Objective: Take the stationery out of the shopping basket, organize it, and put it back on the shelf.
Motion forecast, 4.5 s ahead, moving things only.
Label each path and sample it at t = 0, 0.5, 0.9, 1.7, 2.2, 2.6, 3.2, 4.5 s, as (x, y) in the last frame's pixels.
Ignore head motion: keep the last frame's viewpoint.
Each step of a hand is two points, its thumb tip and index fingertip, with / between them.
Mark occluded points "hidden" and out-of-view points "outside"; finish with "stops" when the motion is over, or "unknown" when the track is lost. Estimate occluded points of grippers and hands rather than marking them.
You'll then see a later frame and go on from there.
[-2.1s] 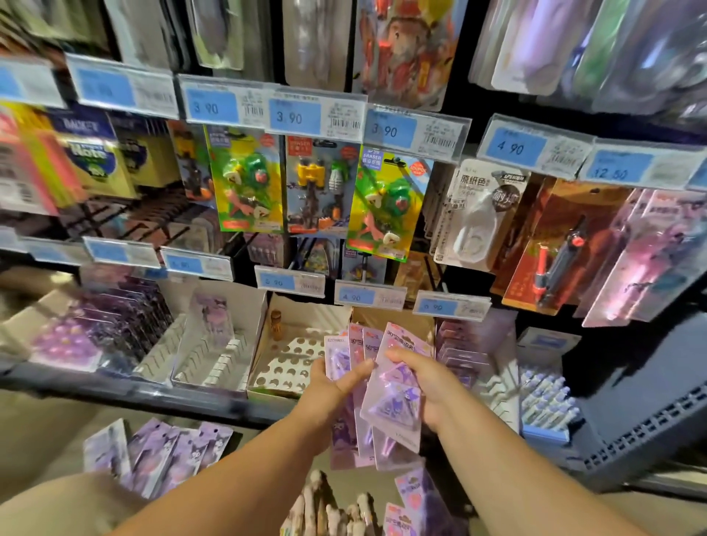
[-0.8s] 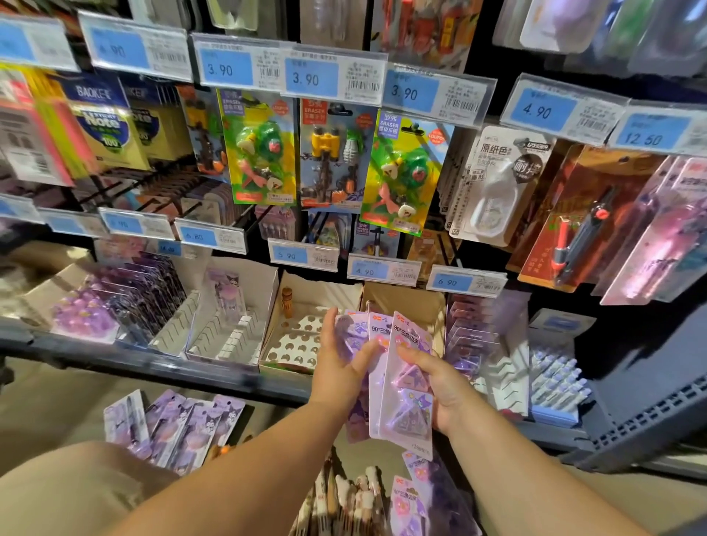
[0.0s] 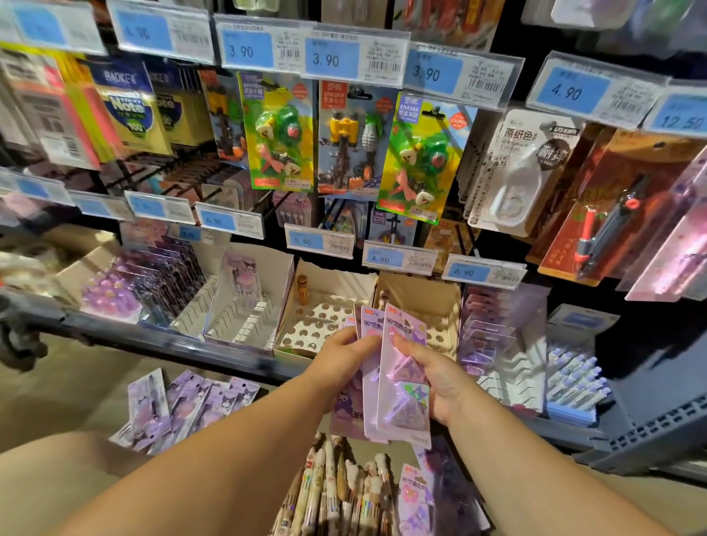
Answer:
purple triangle clip pack: (404, 378) (416, 377) (409, 379) (425, 386) (454, 386) (492, 385) (516, 349) (491, 339)
purple triangle clip pack: (371, 376) (371, 378) (366, 385) (372, 390) (389, 397) (394, 399) (400, 388) (397, 390)
purple triangle clip pack: hidden hidden hidden hidden hidden (440, 426) (444, 401) (437, 407)
purple triangle clip pack: (346, 411) (339, 415) hidden hidden hidden hidden (415, 450) (409, 456)
left hand: (387, 339)/(386, 340) (383, 338)/(381, 333) (396, 351)/(397, 350) (402, 352)/(398, 356) (403, 354)/(397, 363) (405, 364)/(411, 378) (413, 350)/(427, 367) (422, 359)/(430, 379)
right hand: (391, 343)/(378, 345) (399, 343)/(390, 344) (391, 346)/(381, 357) (410, 358)/(399, 354) (443, 359)/(437, 359) (486, 358)/(478, 363) (521, 351)/(523, 344) (502, 341)/(504, 337)

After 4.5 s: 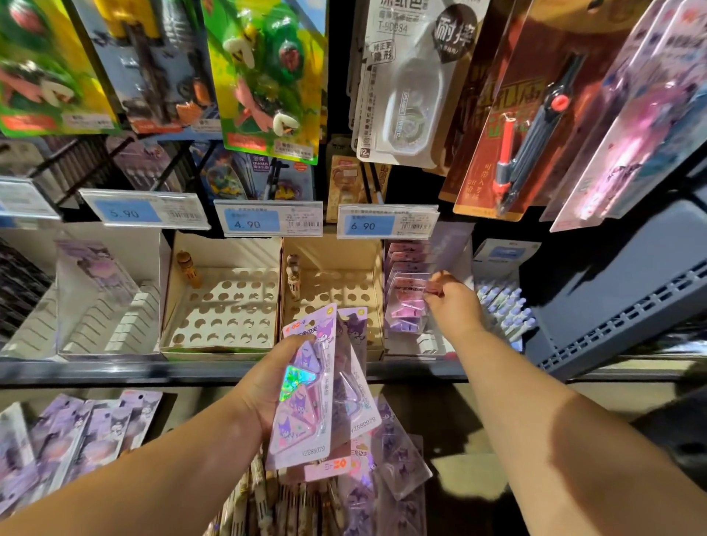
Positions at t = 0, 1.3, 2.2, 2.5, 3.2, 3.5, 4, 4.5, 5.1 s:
purple triangle clip pack: (355, 329) (353, 329) (353, 330) (341, 313) (355, 315) (375, 322) (401, 327) (441, 321) (415, 317)
purple triangle clip pack: (303, 387) (301, 386) (300, 390) (290, 376) (291, 380) (304, 389) stops
purple triangle clip pack: (353, 396) (351, 395) (351, 398) (340, 381) (342, 375) (358, 388) (365, 399) (365, 405) (359, 403)
purple triangle clip pack: (323, 466) (321, 462) (320, 468) (320, 448) (322, 447) (330, 458) (333, 469) (334, 470) (328, 470)
left hand: (328, 343)/(345, 361) (330, 356)/(342, 361) (326, 355)/(341, 360) (319, 335)/(333, 342) (313, 346)/(330, 349) (314, 341)/(336, 360) (322, 345)/(342, 366) (322, 347)/(336, 363) (319, 349)/(332, 364)
right hand: (427, 292)/(430, 287) (426, 299)/(427, 296) (426, 304)/(431, 303) (404, 289)/(426, 290) (364, 303)/(356, 308) (384, 282)/(381, 274) (406, 284)/(405, 279) (449, 289)/(452, 285) (433, 297)/(434, 295)

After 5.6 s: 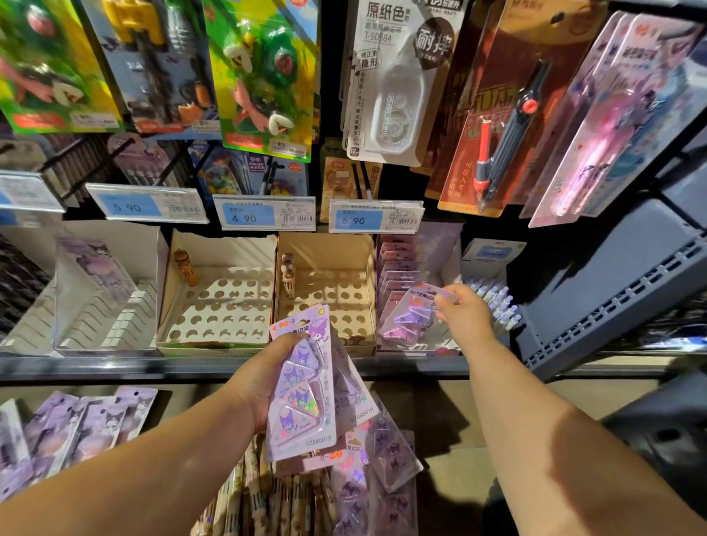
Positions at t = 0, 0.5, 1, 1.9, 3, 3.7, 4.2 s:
purple triangle clip pack: (412, 315) (410, 312) (405, 315) (401, 324) (398, 323) (413, 314) (413, 314)
purple triangle clip pack: (300, 384) (300, 383) (301, 384) (301, 386) (296, 387) (305, 364) (315, 349)
purple triangle clip pack: (351, 392) (350, 392) (351, 397) (351, 401) (349, 399) (355, 369) hidden
purple triangle clip pack: (317, 460) (313, 459) (321, 460) (322, 463) (326, 459) (325, 431) (314, 430)
left hand: (315, 340)/(325, 356) (312, 337)/(323, 354) (315, 342)/(326, 356) (321, 344)/(328, 358) (319, 346)/(329, 358) (305, 320)/(315, 331) (271, 293)/(311, 312)
right hand: (437, 298)/(435, 297) (433, 292)/(432, 293) (424, 295)/(427, 300) (418, 307)/(415, 309) (410, 314)/(413, 310) (316, 294)/(329, 312) (321, 304)/(312, 302)

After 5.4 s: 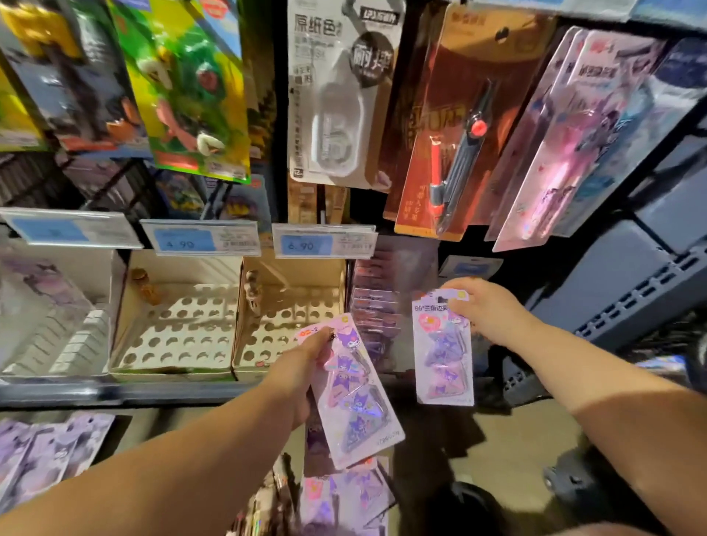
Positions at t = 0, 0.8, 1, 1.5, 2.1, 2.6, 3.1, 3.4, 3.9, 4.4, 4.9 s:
purple triangle clip pack: (443, 348) (438, 274) (442, 273) (442, 270) (436, 269) (433, 277) (428, 277) (434, 276) (447, 274) (468, 271) (468, 271)
purple triangle clip pack: (352, 392) (391, 346) (402, 347) (411, 342) (410, 344) (410, 340) (409, 338) (416, 336) (425, 329) (457, 279) (434, 288)
purple triangle clip pack: (318, 440) (343, 413) (349, 415) (356, 410) (356, 414) (356, 411) (356, 411) (363, 401) (385, 401) (378, 380) (379, 378)
left hand: (335, 335)/(347, 349) (347, 306)/(356, 320) (351, 307)/(365, 321) (359, 306)/(370, 321) (360, 307)/(369, 320) (361, 306)/(370, 319) (361, 304)/(372, 316) (373, 299)/(385, 312) (403, 307)/(401, 330) (383, 329)/(390, 324) (390, 328)/(391, 320)
right hand: (451, 302)/(438, 293) (435, 263)/(429, 260) (436, 262)/(433, 262) (438, 261)/(434, 262) (435, 259)/(433, 255) (429, 263)/(425, 268) (425, 265)/(424, 273) (401, 267)/(407, 279) (424, 297)/(428, 290) (457, 251)/(469, 265) (433, 268)/(428, 269)

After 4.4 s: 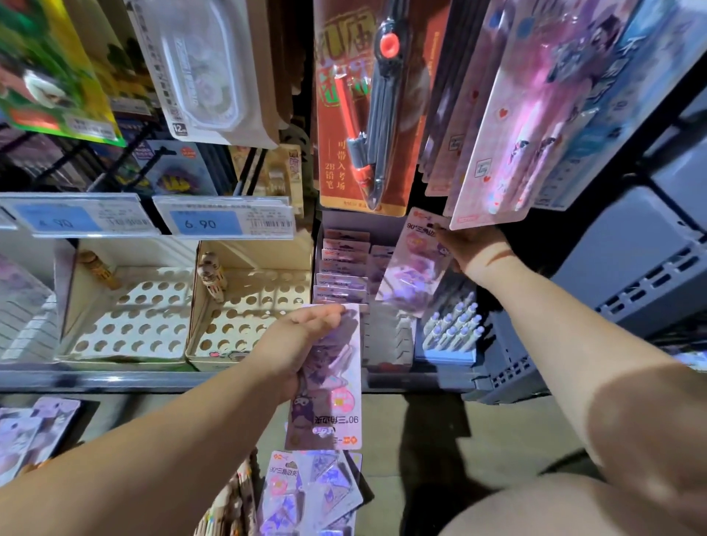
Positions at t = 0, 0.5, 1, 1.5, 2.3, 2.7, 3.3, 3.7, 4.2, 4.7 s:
purple triangle clip pack: (415, 263) (392, 273) (391, 274) (389, 280) (386, 264) stops
purple triangle clip pack: (328, 378) (328, 377) (325, 376) (325, 375) (347, 364) (352, 345) (365, 297) (409, 279) (402, 270) (391, 284)
left hand: (338, 320)/(347, 315) (344, 319)/(346, 310) (340, 319)/(344, 308) (339, 320)/(344, 308) (356, 307)/(335, 281) (332, 295)/(310, 289) (340, 324)/(326, 310) (337, 303)/(327, 276) (347, 302)/(341, 270) (346, 302)/(340, 271)
right hand: (432, 229)/(444, 246) (406, 250)/(403, 251) (411, 250)/(407, 252) (410, 265)/(405, 263) (354, 320)/(353, 309) (360, 316)/(362, 315) (396, 271)/(398, 264) (417, 247)/(427, 230) (406, 251)/(411, 247) (399, 265)/(397, 260)

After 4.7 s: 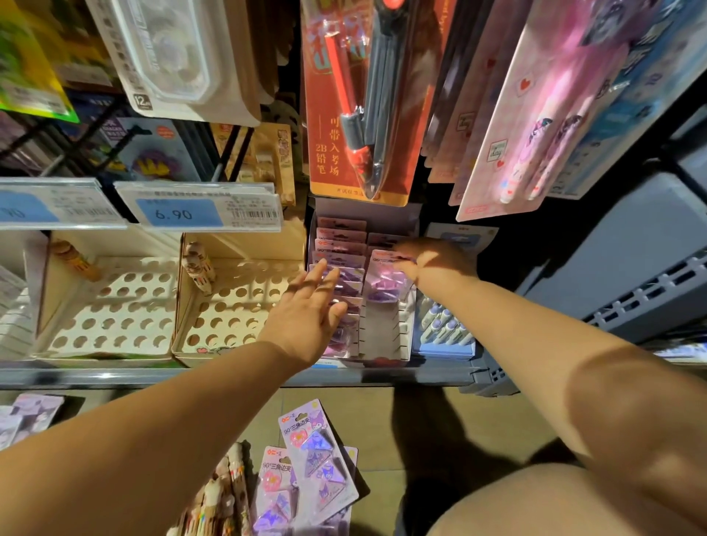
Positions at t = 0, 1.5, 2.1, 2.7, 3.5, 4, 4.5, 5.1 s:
purple triangle clip pack: (318, 459) (281, 469) (247, 464) (219, 462) (192, 453) (203, 408) (207, 406) (194, 412)
purple triangle clip pack: (335, 525) (335, 525) (335, 525) (339, 509) (274, 454) (237, 472) (239, 473) (230, 476)
purple triangle clip pack: (275, 494) (275, 494) (275, 494) (275, 494) (275, 494) (275, 494) (266, 511) (265, 510)
left hand: (341, 297)/(335, 262) (274, 461)/(281, 437) (293, 452)/(280, 465) (258, 463)/(255, 448) (252, 439)/(260, 444) (243, 469)/(241, 445) (241, 472)/(245, 445) (229, 478)/(240, 449)
right hand: (397, 256)/(395, 251) (316, 477)/(340, 465) (277, 498)/(276, 494) (313, 518)/(359, 495) (237, 470)/(274, 440) (279, 494)/(318, 486) (268, 499)/(297, 494) (266, 514)/(279, 501)

